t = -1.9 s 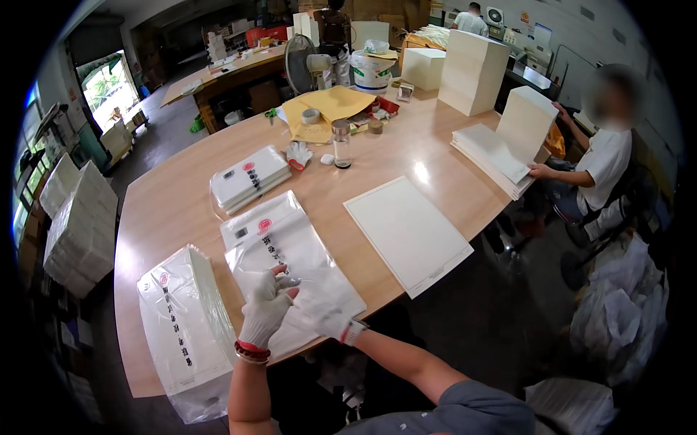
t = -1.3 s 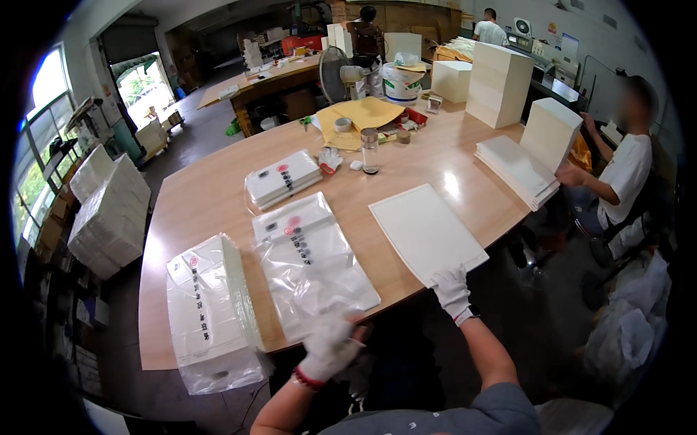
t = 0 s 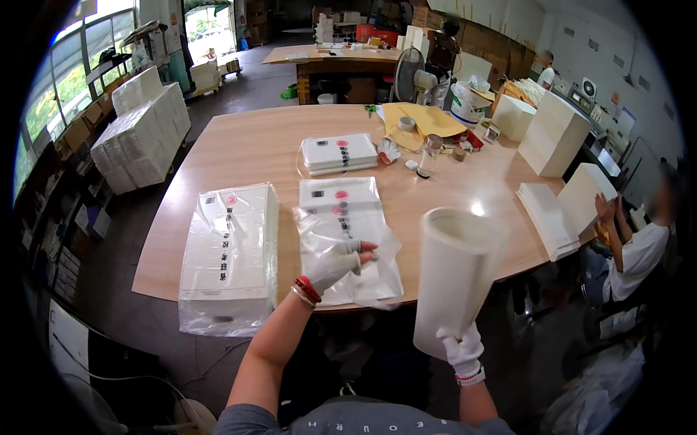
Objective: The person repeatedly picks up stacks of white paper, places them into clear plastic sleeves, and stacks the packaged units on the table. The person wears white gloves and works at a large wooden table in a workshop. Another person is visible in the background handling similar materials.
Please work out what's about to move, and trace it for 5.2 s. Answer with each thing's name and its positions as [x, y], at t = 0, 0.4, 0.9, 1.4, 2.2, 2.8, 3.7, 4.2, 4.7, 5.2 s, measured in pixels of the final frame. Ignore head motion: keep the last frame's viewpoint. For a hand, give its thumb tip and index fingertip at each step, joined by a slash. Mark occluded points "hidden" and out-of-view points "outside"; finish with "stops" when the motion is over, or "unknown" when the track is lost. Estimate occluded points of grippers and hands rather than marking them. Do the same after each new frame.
white paper stack: [455, 281] [391, 277] [364, 303] [357, 325] [350, 318] [221, 246] [227, 237] stops
clear printed plastic sleeve: [342, 246] [369, 247] [361, 251] [357, 281] [353, 319] [222, 254] [225, 243] stops
left hand: [367, 254]/[372, 248] [417, 300]/[419, 285] [319, 274]/[318, 263] [305, 344]/[300, 334] [340, 381]/[338, 379] [185, 318]/[185, 312] [228, 329]/[213, 315] [350, 297]/[347, 289] [354, 286]/[347, 286] [355, 281]/[347, 283]
right hand: [444, 332]/[449, 320] [395, 312]/[399, 291] [400, 278]/[404, 274] [397, 346]/[413, 320] [399, 374]/[395, 360] [270, 310]/[269, 309] [336, 289]/[336, 283] [416, 277]/[418, 269] stops

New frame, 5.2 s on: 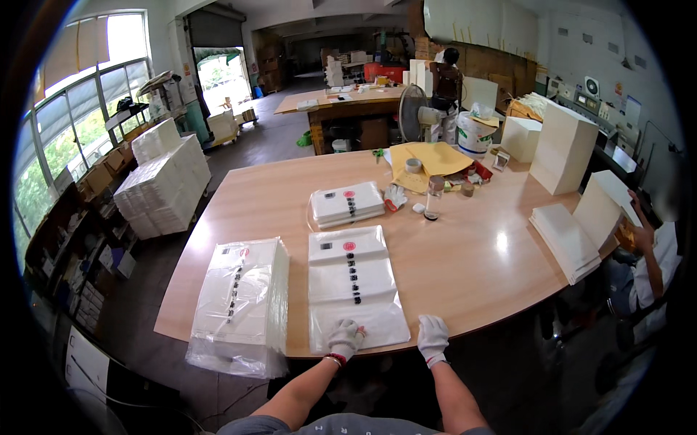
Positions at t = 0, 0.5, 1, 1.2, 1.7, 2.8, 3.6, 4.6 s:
white paper stack: hidden hidden [539, 240] [539, 240] [539, 240] [539, 240] [539, 240] [439, 342]
left hand: [363, 328]/[356, 330] [367, 329]/[361, 331] [365, 330]/[359, 331] [364, 330]/[359, 331] [365, 330]/[359, 332] [348, 311]/[343, 316] [360, 303]/[355, 278] [398, 376]/[398, 352]
right hand: [422, 324]/[422, 317] [425, 324]/[424, 317] [423, 324]/[423, 316] [424, 325]/[423, 317] [423, 325]/[423, 318] [365, 322]/[364, 323] [383, 348]/[381, 341] [449, 361]/[448, 355]

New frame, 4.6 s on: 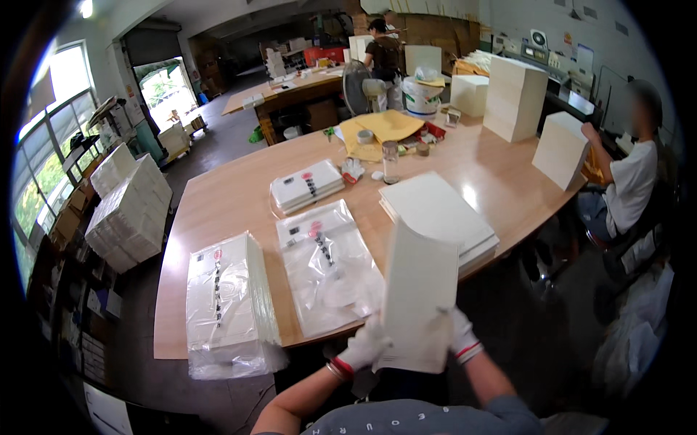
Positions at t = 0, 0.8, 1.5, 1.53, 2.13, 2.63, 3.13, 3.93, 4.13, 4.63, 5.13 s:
white paper stack: [419, 296] [364, 311] [342, 340] [341, 341] [332, 338] [257, 304] [217, 294] stops
clear printed plastic sleeve: [332, 274] [343, 278] [339, 293] [340, 299] [344, 342] [267, 310] [218, 301] stops
left hand: [393, 341]/[386, 319] [388, 318]/[389, 298] [310, 350]/[308, 346] [310, 357]/[308, 353] [312, 412]/[317, 410] [245, 385]/[246, 390] [223, 379]/[224, 379] [343, 303]/[340, 306] [339, 300]/[337, 305] [307, 266]/[312, 270] [340, 277]/[330, 262]
right hand: [438, 316]/[436, 311] [392, 329]/[393, 318] [397, 335]/[398, 306] [398, 341]/[400, 312] [425, 395]/[418, 385] [329, 344]/[321, 332] [286, 364]/[284, 363] [371, 370]/[370, 377] [360, 345]/[356, 347] [366, 294]/[371, 287] [347, 317]/[344, 308]

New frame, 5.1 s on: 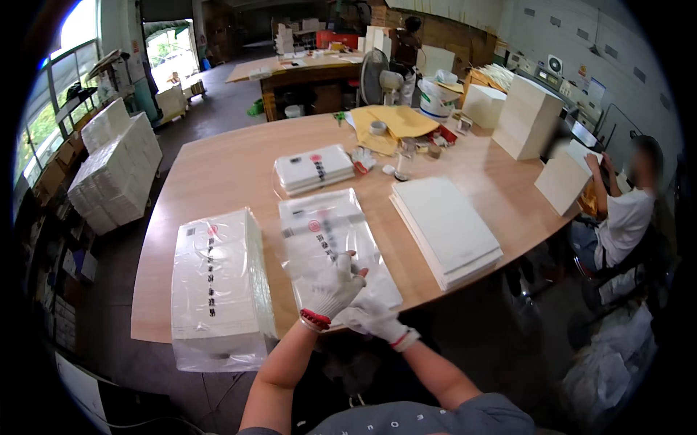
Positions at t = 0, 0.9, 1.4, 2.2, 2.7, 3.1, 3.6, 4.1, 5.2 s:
white paper stack: [448, 225] [436, 280] [421, 299] [393, 301] [357, 320] [355, 336] [354, 348] [354, 341] [211, 275]
clear printed plastic sleeve: [334, 261] [340, 274] [340, 274] [357, 271] [336, 260] [344, 284] [357, 352] [356, 344] [211, 283]
left hand: [358, 272]/[349, 255] [419, 315]/[423, 313] [414, 370]/[413, 343] [419, 305]/[419, 289] [323, 303]/[326, 289] [309, 341]/[303, 329] [338, 428]/[336, 416] [342, 403]/[345, 404] [337, 346]/[339, 344]
right hand: [354, 313]/[351, 303] [434, 328]/[431, 320] [419, 336]/[417, 326] [418, 335]/[426, 325] [390, 285]/[398, 274] [399, 328]/[408, 298] [415, 404]/[410, 391] [410, 372]/[401, 370] [372, 356]/[365, 354]

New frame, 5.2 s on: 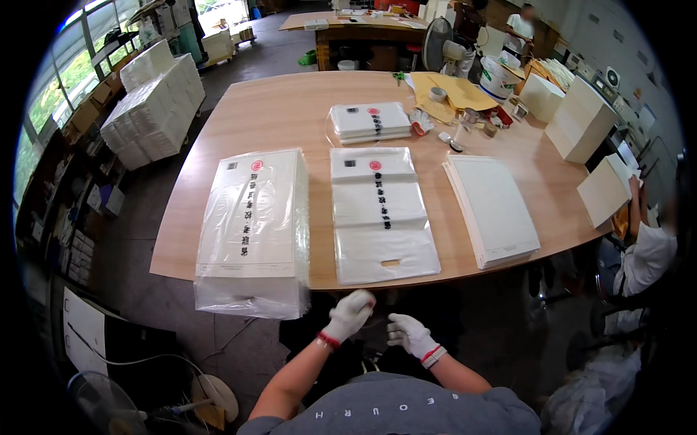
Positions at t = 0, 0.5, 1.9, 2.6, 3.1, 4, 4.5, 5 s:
white paper stack: [493, 207] [493, 207] [495, 207] [459, 272] [459, 261] [382, 280] [380, 300] [385, 305]
clear printed plastic sleeve: [383, 214] [386, 206] [375, 224] [375, 224] [375, 224] [376, 214] [379, 246] [385, 309]
left hand: [365, 304]/[367, 302] [392, 250]/[384, 252] [403, 295]/[403, 276] [427, 305]/[427, 282] [416, 270]/[411, 242] [366, 256]/[367, 241] [333, 301]/[333, 296] [352, 390]/[345, 382]
right hand: [396, 320]/[389, 317] [405, 284]/[397, 280] [484, 252]/[492, 239] [491, 284]/[481, 287] [455, 299]/[460, 285] [420, 248]/[432, 231] [425, 309]/[438, 281] [425, 382]/[412, 372]

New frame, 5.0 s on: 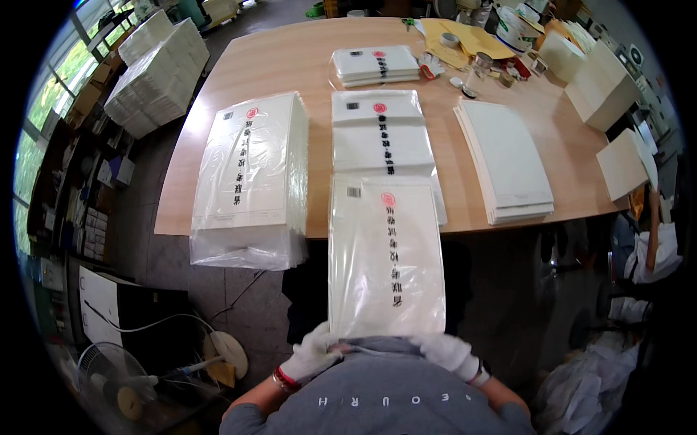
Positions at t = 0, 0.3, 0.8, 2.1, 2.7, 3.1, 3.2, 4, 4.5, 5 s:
white paper stack: [386, 257] [382, 255] [278, 152] [247, 156] stops
clear printed plastic sleeve: [386, 262] [381, 262] [278, 165] [245, 165] stops
white paper stack: [505, 156] [505, 156] [505, 156] [505, 156] [505, 156] [505, 156] [505, 156] [517, 163] [476, 235] [508, 223]
clear printed plastic sleeve: [384, 147] [384, 147] [384, 147] [389, 154] [389, 152] [385, 165] [385, 168] stops
left hand: [346, 349]/[339, 340] [341, 339]/[343, 337] [221, 262]/[230, 263] [389, 197]/[386, 195] [403, 154]/[406, 146] [384, 190]/[377, 159] [377, 195]/[372, 163] [462, 239]/[465, 235] [442, 283]/[440, 249] [419, 204]/[418, 185]
right hand: [424, 346]/[412, 334] [459, 326]/[455, 313] [339, 241]/[329, 228] [404, 217]/[396, 213] [394, 184]/[396, 177] [450, 218]/[452, 202] [481, 214]/[490, 190] [500, 196]/[506, 200] [489, 256]/[475, 248] [495, 263]/[504, 251]

